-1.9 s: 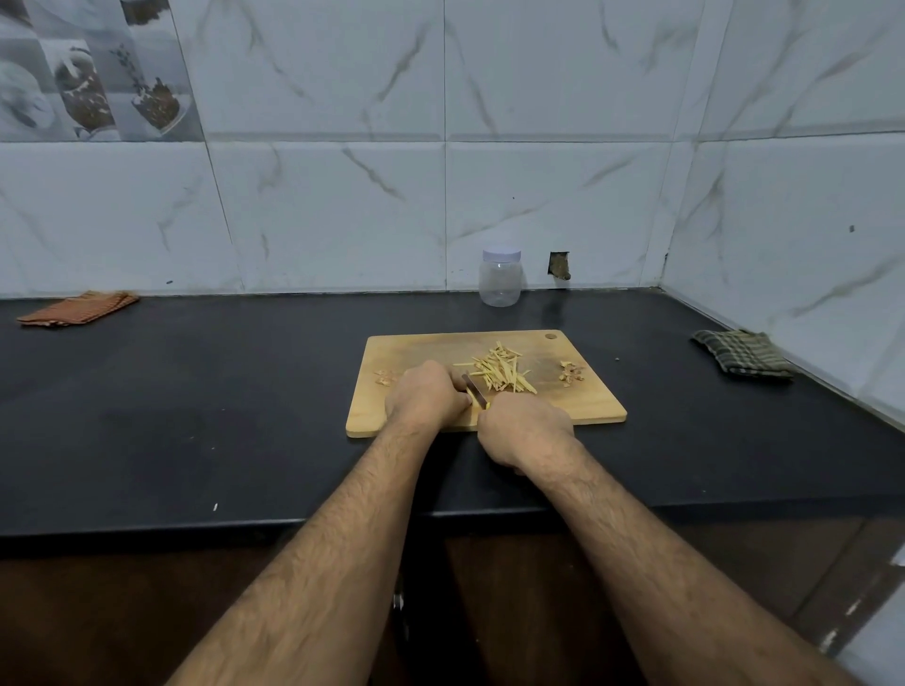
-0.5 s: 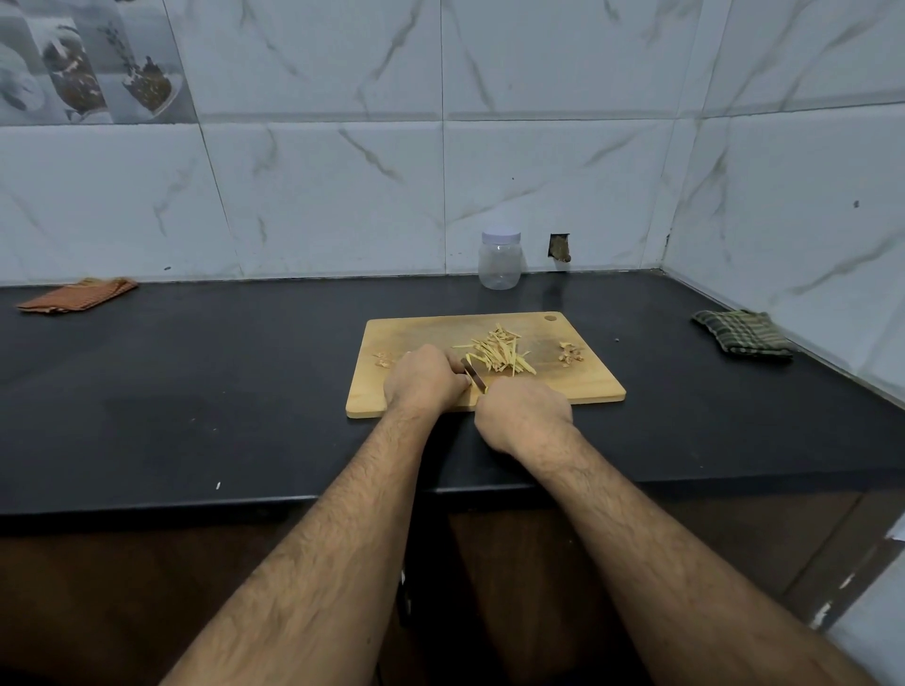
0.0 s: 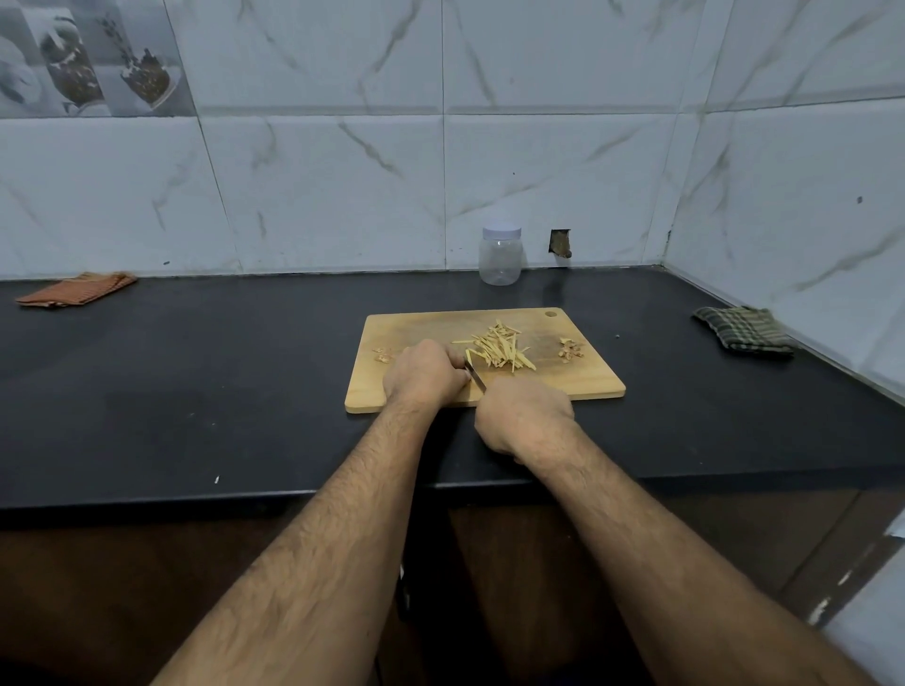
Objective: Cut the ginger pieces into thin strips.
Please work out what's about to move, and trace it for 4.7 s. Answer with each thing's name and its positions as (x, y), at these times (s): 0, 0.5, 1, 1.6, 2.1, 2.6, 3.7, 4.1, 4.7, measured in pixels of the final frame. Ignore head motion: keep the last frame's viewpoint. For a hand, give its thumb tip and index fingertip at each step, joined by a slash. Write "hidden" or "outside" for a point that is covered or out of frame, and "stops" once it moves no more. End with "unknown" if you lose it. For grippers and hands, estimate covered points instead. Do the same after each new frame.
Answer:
right hand: (497, 414)/(496, 415) (509, 412)/(511, 418) (499, 396)/(500, 407) (502, 402)/(510, 415) (510, 395)/(514, 412) (501, 390)/(510, 404) (495, 394)/(509, 412) (501, 398)/(514, 412) (507, 403)/(520, 413)

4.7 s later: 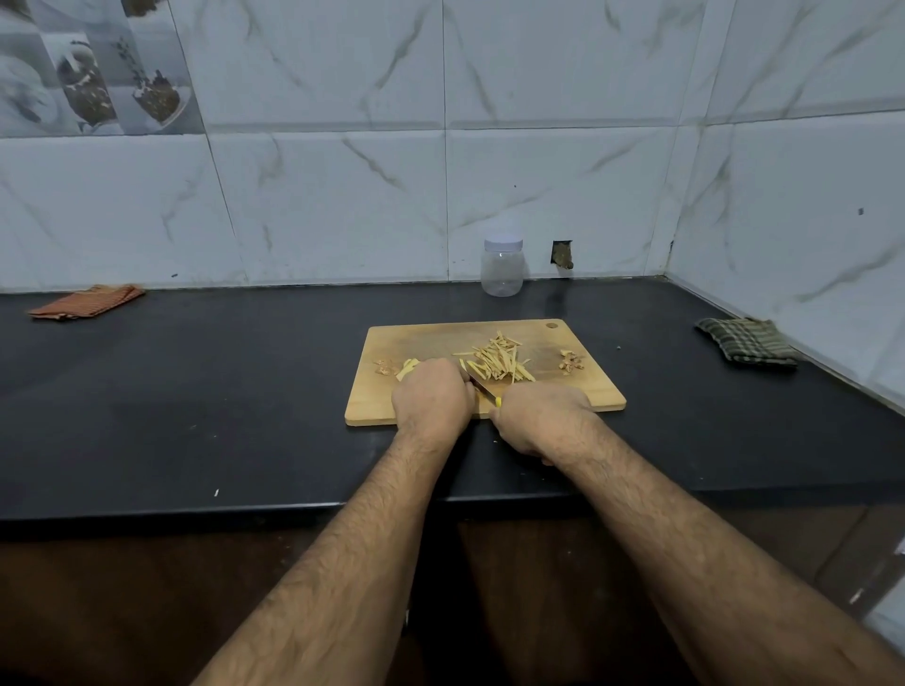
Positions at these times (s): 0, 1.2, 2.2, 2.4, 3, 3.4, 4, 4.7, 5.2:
yellow-handled knife: (486, 393) (503, 398) (490, 380) (489, 371) (484, 369) (488, 368) (488, 389) (482, 387) (479, 387)
peeled ginger piece: hidden hidden (443, 372) (443, 372) (445, 364) (452, 372) (463, 386) stops
left hand: (461, 376)/(459, 384) (459, 374)/(459, 382) (420, 358)/(420, 351) (436, 370)/(432, 364) (456, 366)/(436, 376) (447, 365)/(436, 378) (457, 387)/(450, 389) (465, 389)/(456, 379) (465, 389)/(463, 382)
right hand: (506, 416)/(519, 426) (523, 417)/(533, 426) (508, 382)/(516, 398) (514, 382)/(517, 398) (502, 376)/(509, 398) (503, 378)/(509, 400) (508, 410)/(509, 424) (500, 405)/(502, 411) (496, 403)/(497, 408)

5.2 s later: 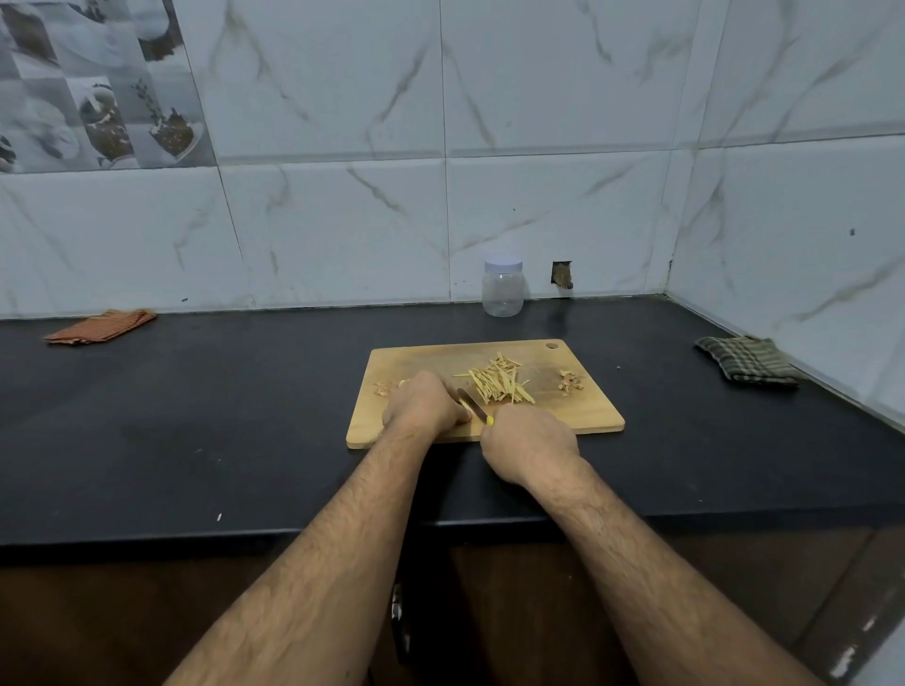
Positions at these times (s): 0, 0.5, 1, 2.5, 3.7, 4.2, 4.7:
yellow-handled knife: (478, 409) (477, 411) (481, 417) (473, 411) (489, 413) (497, 408) (485, 403)
left hand: (465, 411)/(463, 403) (464, 412)/(466, 407) (465, 413)/(464, 405) (466, 411)/(460, 403) (463, 411)/(456, 400) (432, 389)/(436, 388) (431, 391)/(428, 399)
right hand: (495, 426)/(496, 430) (493, 426)/(494, 429) (501, 442)/(504, 446) (492, 433)/(496, 431) (511, 430)/(514, 438) (520, 425)/(520, 440) (506, 425)/(508, 455)

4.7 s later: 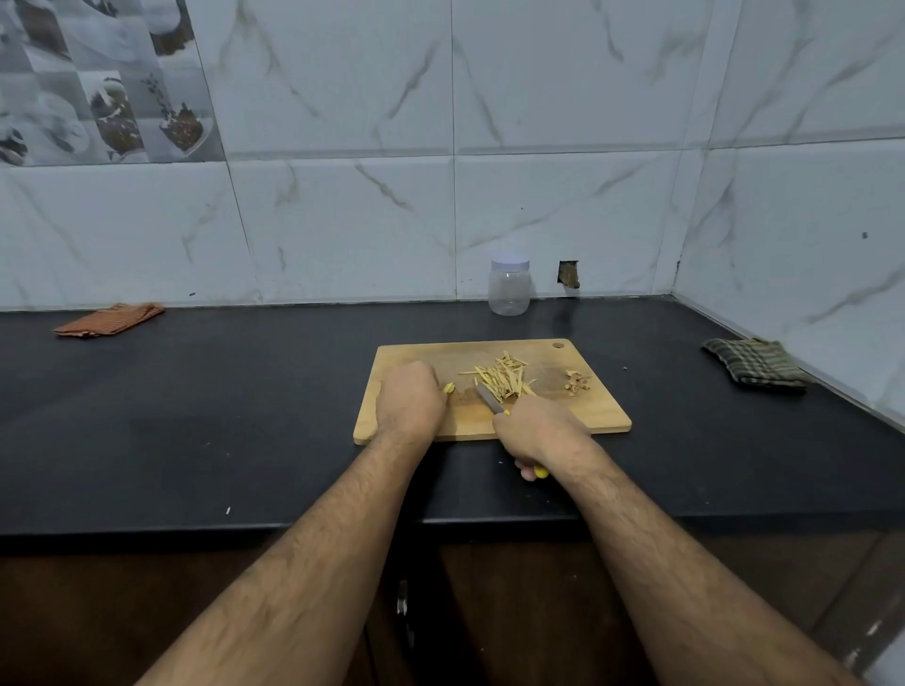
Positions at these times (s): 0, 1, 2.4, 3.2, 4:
yellow-handled knife: (492, 402) (493, 407) (478, 410) (490, 431) (477, 412)
peeled ginger piece: (448, 389) (460, 406) stops
left hand: (438, 389)/(435, 396) (461, 404)/(454, 413) (467, 410)/(467, 401) stops
right hand: (513, 424)/(515, 454) (503, 422)/(513, 442) (492, 431)/(496, 437) (508, 462)/(516, 470) (491, 434)/(496, 438)

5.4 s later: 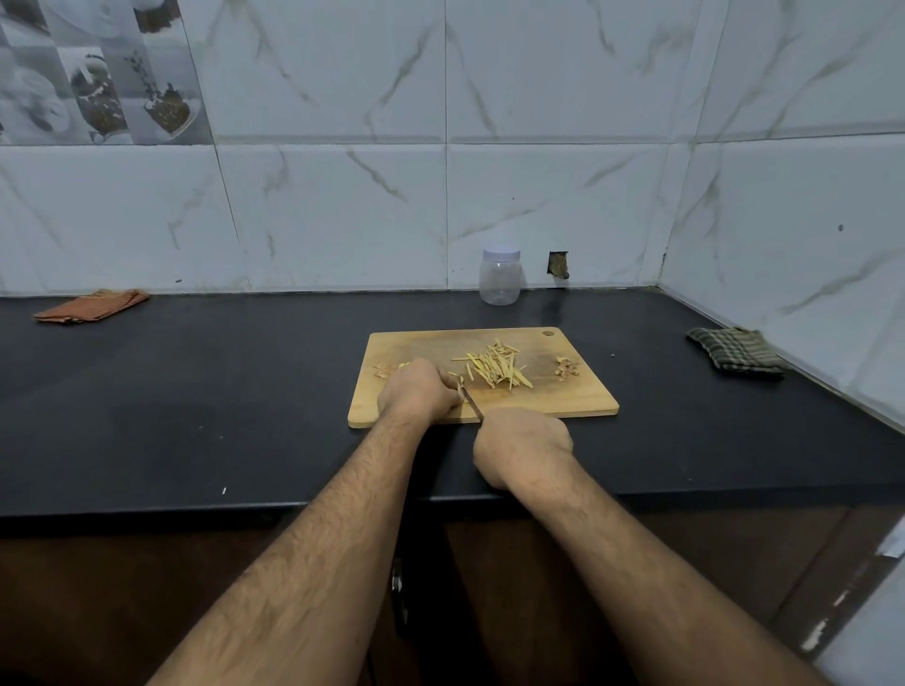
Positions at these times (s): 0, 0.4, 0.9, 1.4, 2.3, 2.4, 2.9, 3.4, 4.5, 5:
yellow-handled knife: (474, 406) (480, 405) (469, 395) (468, 394) (467, 394) (467, 394) (467, 396) (479, 412) (486, 394) (494, 386)
right hand: (491, 438)/(494, 440) (496, 432)/(503, 440) (483, 417)/(488, 422) (482, 418)/(486, 423) (483, 423)/(487, 424) (483, 424)/(487, 424) (479, 418)/(482, 424) (496, 441)/(506, 448) (502, 410)/(506, 417) (508, 404)/(513, 416)

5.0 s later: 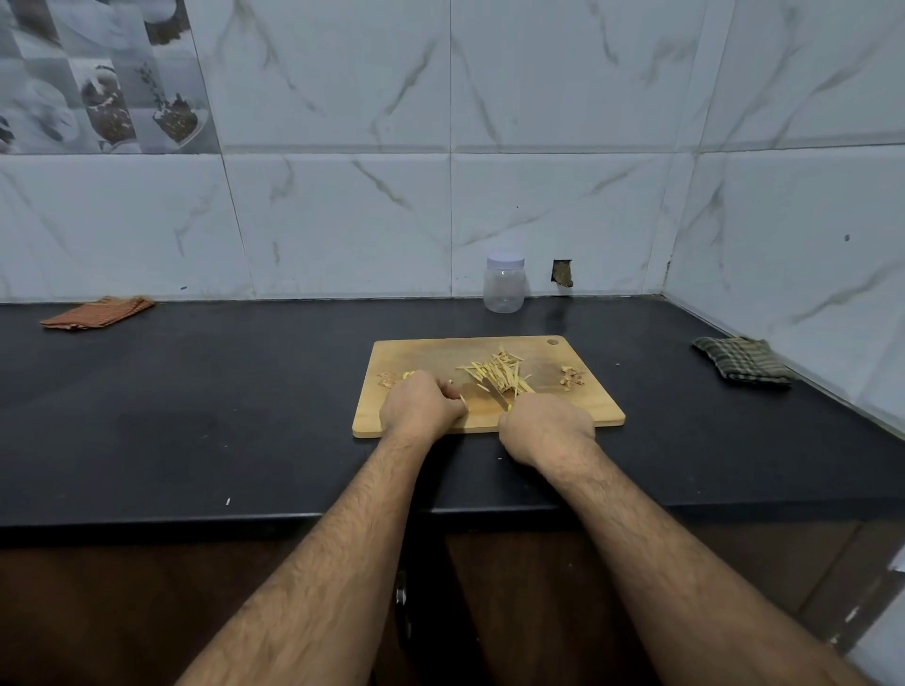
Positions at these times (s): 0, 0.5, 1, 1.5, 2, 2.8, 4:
yellow-handled knife: (499, 396) (480, 410) (493, 400) (493, 380) (492, 381) (482, 399) (470, 405)
left hand: (459, 403)/(457, 400) (432, 394)/(445, 393) (427, 385)/(434, 379) (442, 378)/(441, 388) (445, 378)/(448, 385) (460, 410)/(453, 406) (459, 403)/(460, 393)
right hand: (514, 414)/(518, 427) (496, 421)/(506, 436) (509, 410)/(517, 425) (516, 394)/(517, 408) (512, 393)/(514, 411) (497, 422)/(504, 443) (489, 437)/(489, 446)

